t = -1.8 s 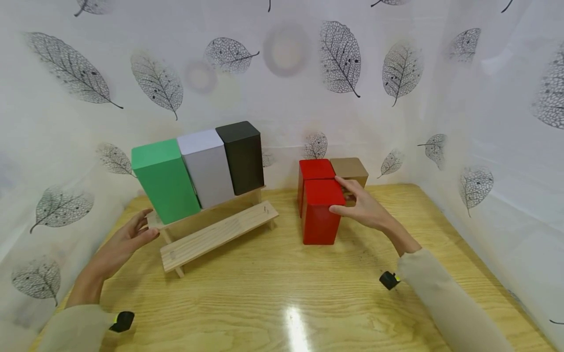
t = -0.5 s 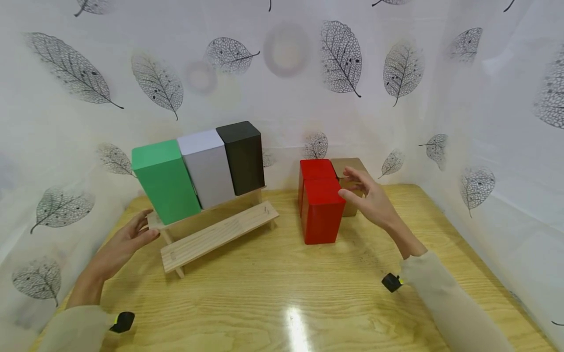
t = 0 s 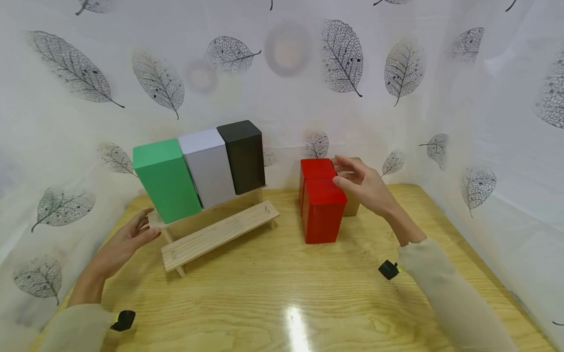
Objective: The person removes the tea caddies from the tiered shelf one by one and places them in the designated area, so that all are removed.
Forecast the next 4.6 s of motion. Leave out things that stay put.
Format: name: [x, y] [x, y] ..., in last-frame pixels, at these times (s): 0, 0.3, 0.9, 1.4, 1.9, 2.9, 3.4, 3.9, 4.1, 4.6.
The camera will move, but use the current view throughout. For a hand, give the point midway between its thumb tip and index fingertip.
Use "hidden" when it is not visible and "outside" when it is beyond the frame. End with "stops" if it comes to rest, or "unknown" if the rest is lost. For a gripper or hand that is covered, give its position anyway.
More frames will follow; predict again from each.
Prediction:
black tea caddy: [243, 157] [243, 157] [243, 157] [243, 157] [243, 157] [246, 158] [246, 158] [260, 158] [265, 165] [285, 188]
right hand: [335, 168] [321, 164] [288, 147] [262, 133] [245, 126] [246, 134] [247, 134] [263, 133] [269, 139] [295, 164]

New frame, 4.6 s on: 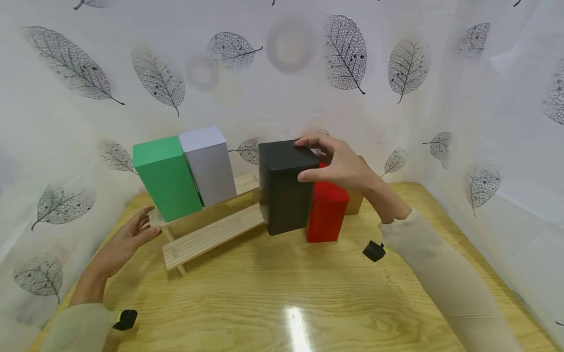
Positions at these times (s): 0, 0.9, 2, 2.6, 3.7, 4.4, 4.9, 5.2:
black tea caddy: [287, 187] [334, 239] [394, 245] [396, 233] [367, 209] [361, 207] stops
right hand: [298, 162] [347, 215] [414, 225] [413, 214] [377, 191] [371, 194] stops

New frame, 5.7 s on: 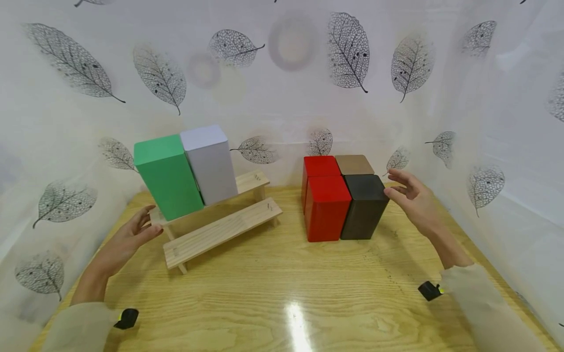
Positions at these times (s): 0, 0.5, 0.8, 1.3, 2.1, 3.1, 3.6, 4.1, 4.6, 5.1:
right hand: [387, 180] [389, 175] [381, 176] [356, 177] [298, 173] [241, 156] [227, 144] [216, 133] [208, 136] [219, 139]

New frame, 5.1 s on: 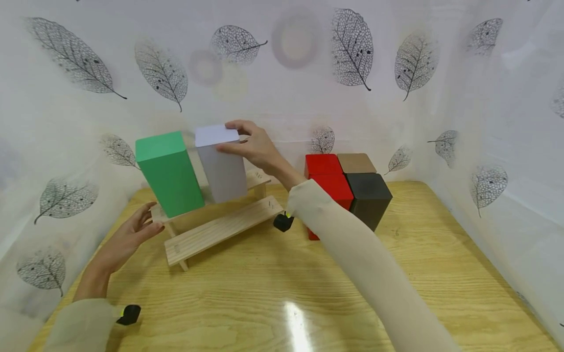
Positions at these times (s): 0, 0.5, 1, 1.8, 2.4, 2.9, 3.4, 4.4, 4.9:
white tea caddy: [221, 163] [235, 180] [255, 209] [298, 230] [324, 242] [346, 241] [348, 241] [340, 238] [338, 234]
right hand: [221, 136] [237, 152] [258, 183] [305, 210] [335, 223] [359, 225] [361, 226] [351, 229] [349, 226]

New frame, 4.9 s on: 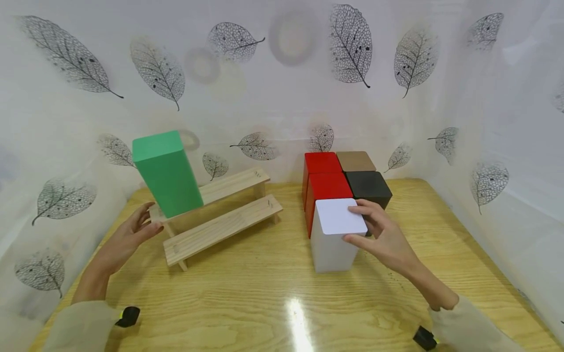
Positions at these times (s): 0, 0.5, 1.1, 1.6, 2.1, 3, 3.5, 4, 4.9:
right hand: [349, 225] [348, 224] [353, 217] [349, 211] [337, 210] [311, 195] [262, 199] [228, 190] [189, 157]

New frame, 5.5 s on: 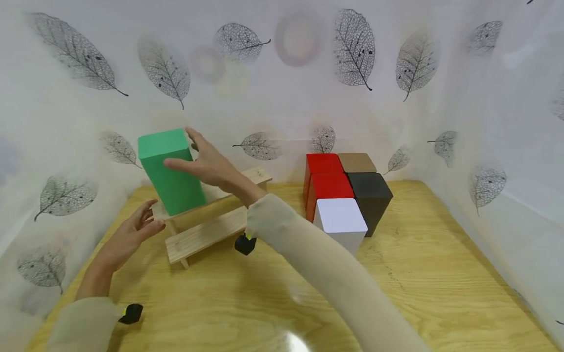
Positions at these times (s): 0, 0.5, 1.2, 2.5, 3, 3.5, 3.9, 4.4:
green tea caddy: [172, 172] [172, 172] [177, 178] [221, 221] [251, 247] [277, 260] [296, 266] [314, 274]
right hand: [175, 141] [172, 140] [174, 151] [226, 201] [257, 227] [283, 240] [303, 248] [325, 255]

